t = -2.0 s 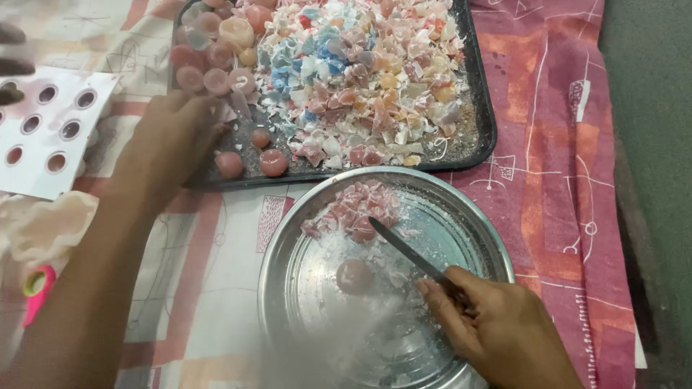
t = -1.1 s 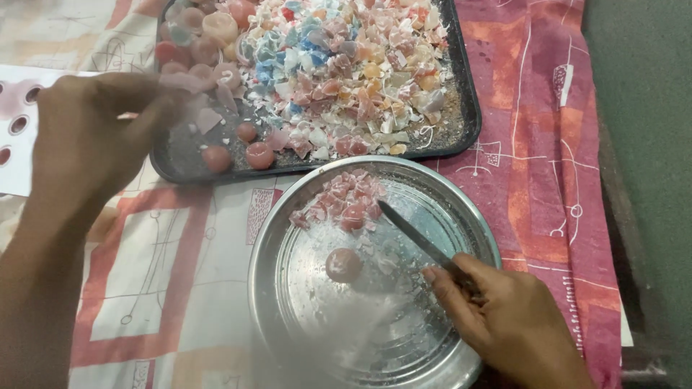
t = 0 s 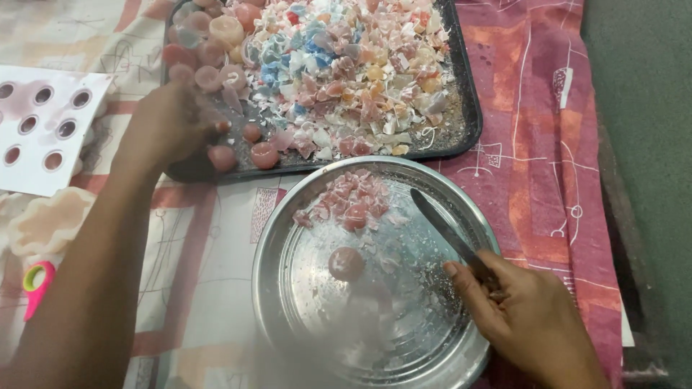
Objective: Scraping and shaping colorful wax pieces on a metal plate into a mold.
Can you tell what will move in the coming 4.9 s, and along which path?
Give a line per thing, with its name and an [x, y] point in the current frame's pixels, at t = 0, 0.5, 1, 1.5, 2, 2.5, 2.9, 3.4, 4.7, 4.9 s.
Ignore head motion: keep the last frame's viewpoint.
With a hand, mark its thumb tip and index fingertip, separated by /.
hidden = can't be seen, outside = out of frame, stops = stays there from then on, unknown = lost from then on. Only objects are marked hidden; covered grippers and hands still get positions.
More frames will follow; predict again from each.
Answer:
dark-bladed knife: [456, 242] [452, 237] [445, 235] [479, 229] [481, 223] [494, 216] [530, 226] [507, 234] [472, 271] [432, 276]
round steel plate: [376, 274] [376, 274] [376, 274] [374, 272] [365, 270] [374, 267] [388, 251] [363, 258] [356, 277] [356, 277]
round pink wax ball: [346, 264] [346, 264] [346, 264] [346, 264] [323, 247] [298, 229] [284, 233] stops
flat pale pink wax pieces: [214, 117] [245, 121] [282, 127] [310, 147] [411, 258] [411, 258] [411, 258] [420, 264] [389, 259] [382, 255]
left hand: [221, 127]/[189, 100] [226, 101]/[231, 92] [270, 123]/[284, 110] [311, 146]/[300, 142] [337, 272]/[339, 254] [345, 299]/[309, 225] [324, 272]/[280, 215] [402, 300]/[404, 246] [383, 259]/[373, 242] [392, 270]/[376, 237]
right hand: [447, 270]/[473, 277] [445, 263]/[464, 265] [440, 263]/[459, 264] [465, 257]/[481, 257] [472, 253]/[482, 251] [479, 255]/[501, 255] [487, 258]/[529, 262] [482, 271]/[508, 246] [470, 319]/[484, 261] [467, 344]/[455, 281]

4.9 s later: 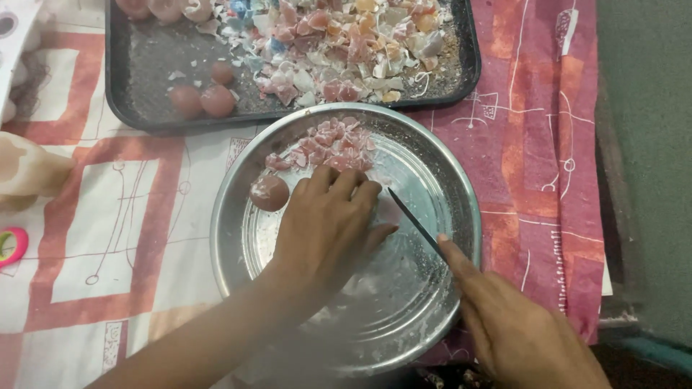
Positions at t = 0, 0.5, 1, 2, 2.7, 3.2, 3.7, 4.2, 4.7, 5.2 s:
dark-bladed knife: [428, 238] [428, 223] [427, 218] [444, 214] [412, 224] [414, 216] [471, 217] [469, 200] [451, 196] [459, 195]
flat pale pink wax pieces: [384, 210] [389, 195] [383, 187] [398, 172] [379, 179] [386, 181] hidden hidden hidden [372, 189]
left hand: [389, 231]/[372, 196] [389, 216]/[392, 191] [391, 216]/[394, 191] [400, 238]/[397, 208] [383, 205]/[361, 185] [387, 219]/[373, 170] [395, 210]/[393, 201] [362, 196]/[364, 187] [329, 222]/[313, 205] [374, 193]/[361, 188]
right hand: [461, 304]/[452, 243] [490, 285]/[458, 229] [497, 286]/[457, 227] [479, 281]/[466, 225] [464, 285]/[435, 238] [455, 276]/[433, 224] [527, 288]/[502, 231] [515, 269]/[500, 213] [496, 267]/[483, 203] [505, 265]/[487, 200]

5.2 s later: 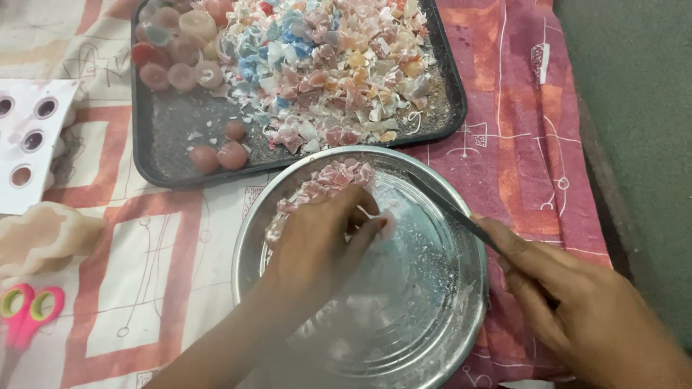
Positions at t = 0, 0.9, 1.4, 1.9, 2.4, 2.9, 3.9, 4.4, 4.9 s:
dark-bladed knife: [461, 218] [432, 244] [420, 240] [422, 238] [425, 239] [453, 214] [476, 210] [460, 227] [430, 235]
flat pale pink wax pieces: [383, 224] [390, 222] [391, 215] [391, 209] [385, 211] hidden hidden hidden [382, 219]
left hand: [382, 223]/[370, 219] [400, 242]/[370, 208] [398, 235]/[371, 203] [395, 237]/[372, 204] [389, 225]/[372, 190] [400, 239]/[410, 185] [372, 224]/[372, 215] [392, 243]/[372, 229] [386, 233]/[379, 212]
right hand: [512, 282]/[488, 221] [475, 301]/[453, 249] [479, 298]/[435, 241] [466, 289]/[433, 233] [462, 280]/[427, 226] [497, 268]/[473, 221] [518, 267]/[502, 215] [498, 281]/[483, 232] [470, 280]/[445, 234]

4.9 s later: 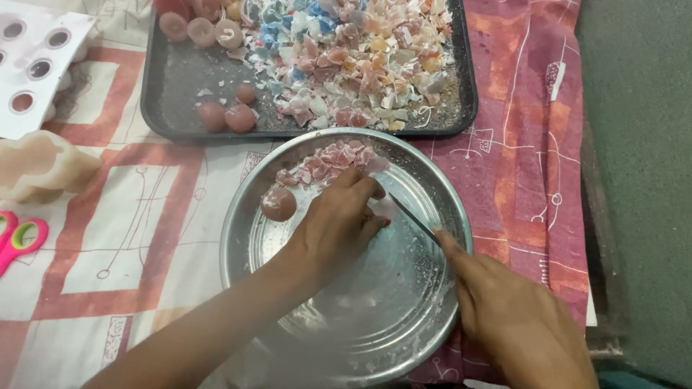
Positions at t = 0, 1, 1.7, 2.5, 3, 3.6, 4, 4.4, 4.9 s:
dark-bladed knife: [427, 230] [420, 232] [430, 235] [415, 232] [489, 220] [480, 220] [488, 223] [457, 238] [423, 245]
curved pale pink wax piece: hidden hidden hidden hidden hidden hidden [329, 243] [386, 222] [380, 225]
left hand: [384, 222]/[380, 200] [392, 221]/[377, 195] [395, 222]/[371, 198] [390, 217]/[369, 190] [408, 317]/[439, 228] [328, 298]/[333, 255] [327, 246]/[314, 228] [391, 235]/[382, 208] [396, 238]/[383, 214]
right hand: [460, 280]/[442, 232] [474, 300]/[438, 239] [466, 297]/[447, 237] [470, 295]/[436, 234] [504, 277]/[508, 221] [504, 286]/[505, 229] [510, 287]/[515, 236] [487, 297]/[473, 235] [455, 302]/[440, 251]

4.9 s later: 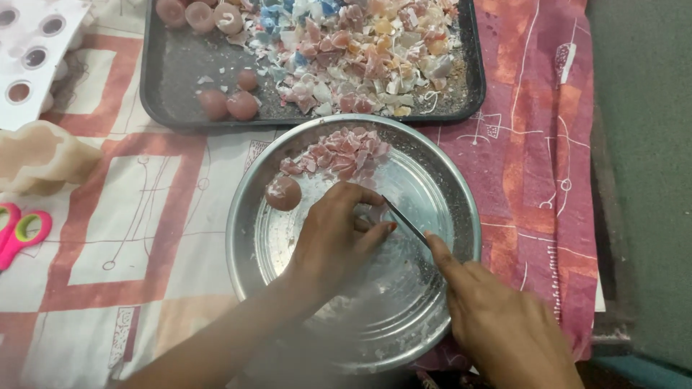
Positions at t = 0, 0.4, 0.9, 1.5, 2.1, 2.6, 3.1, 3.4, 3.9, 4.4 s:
dark-bladed knife: [418, 234] [418, 223] [420, 242] [435, 215] [416, 230] [406, 235] [427, 213] [422, 215] [426, 200] [423, 241]
curved pale pink wax piece: [374, 214] [372, 214] [378, 212] [379, 198] [377, 207] [368, 205] hidden hidden hidden hidden
left hand: [390, 227]/[377, 203] [381, 225]/[364, 184] [386, 220]/[366, 176] [374, 218]/[362, 170] [381, 221]/[370, 193] [377, 218]/[362, 198] [359, 189]/[349, 161] [347, 300]/[353, 267] [355, 247]/[348, 228] [384, 233]/[360, 226]
right hand: [451, 291]/[436, 240] [450, 280]/[436, 227] [458, 302]/[438, 247] [476, 273]/[454, 216] [466, 294]/[441, 237] [456, 292]/[427, 241] [472, 271]/[451, 217] [478, 246]/[435, 208] [477, 241]/[449, 199] [468, 299]/[444, 253]

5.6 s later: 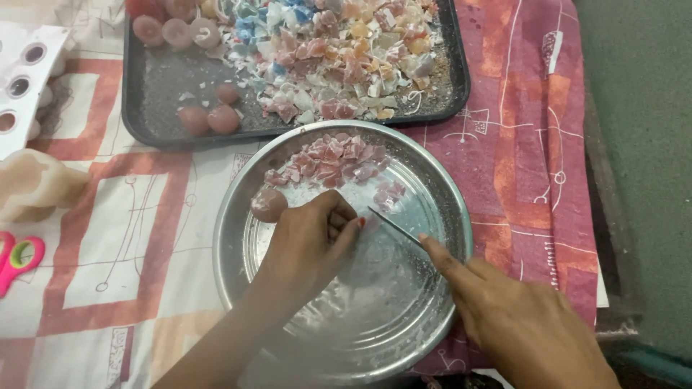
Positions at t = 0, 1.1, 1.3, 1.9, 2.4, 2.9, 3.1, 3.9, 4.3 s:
dark-bladed knife: [411, 237] [402, 249] [404, 240] [411, 230] [390, 221] [398, 221] [359, 261] [369, 213] [394, 222]
round pink wax ball: [268, 204] [268, 204] [268, 204] [268, 204] [268, 204] [268, 204] [266, 214] [274, 220] [291, 231]
left hand: [359, 223]/[351, 225] [354, 223]/[352, 223] [351, 224]/[350, 223] [358, 224]/[344, 213] [347, 219]/[341, 209] [258, 225]/[254, 211] [235, 226]/[236, 207] [277, 238]/[266, 206] [298, 248]/[285, 228]
right hand: [466, 301]/[434, 241] [471, 307]/[426, 246] [481, 311]/[431, 247] [469, 298]/[442, 240] [449, 270]/[405, 217] [438, 246]/[410, 216] [426, 276]/[377, 245] [419, 249]/[389, 211] [435, 262]/[413, 221]

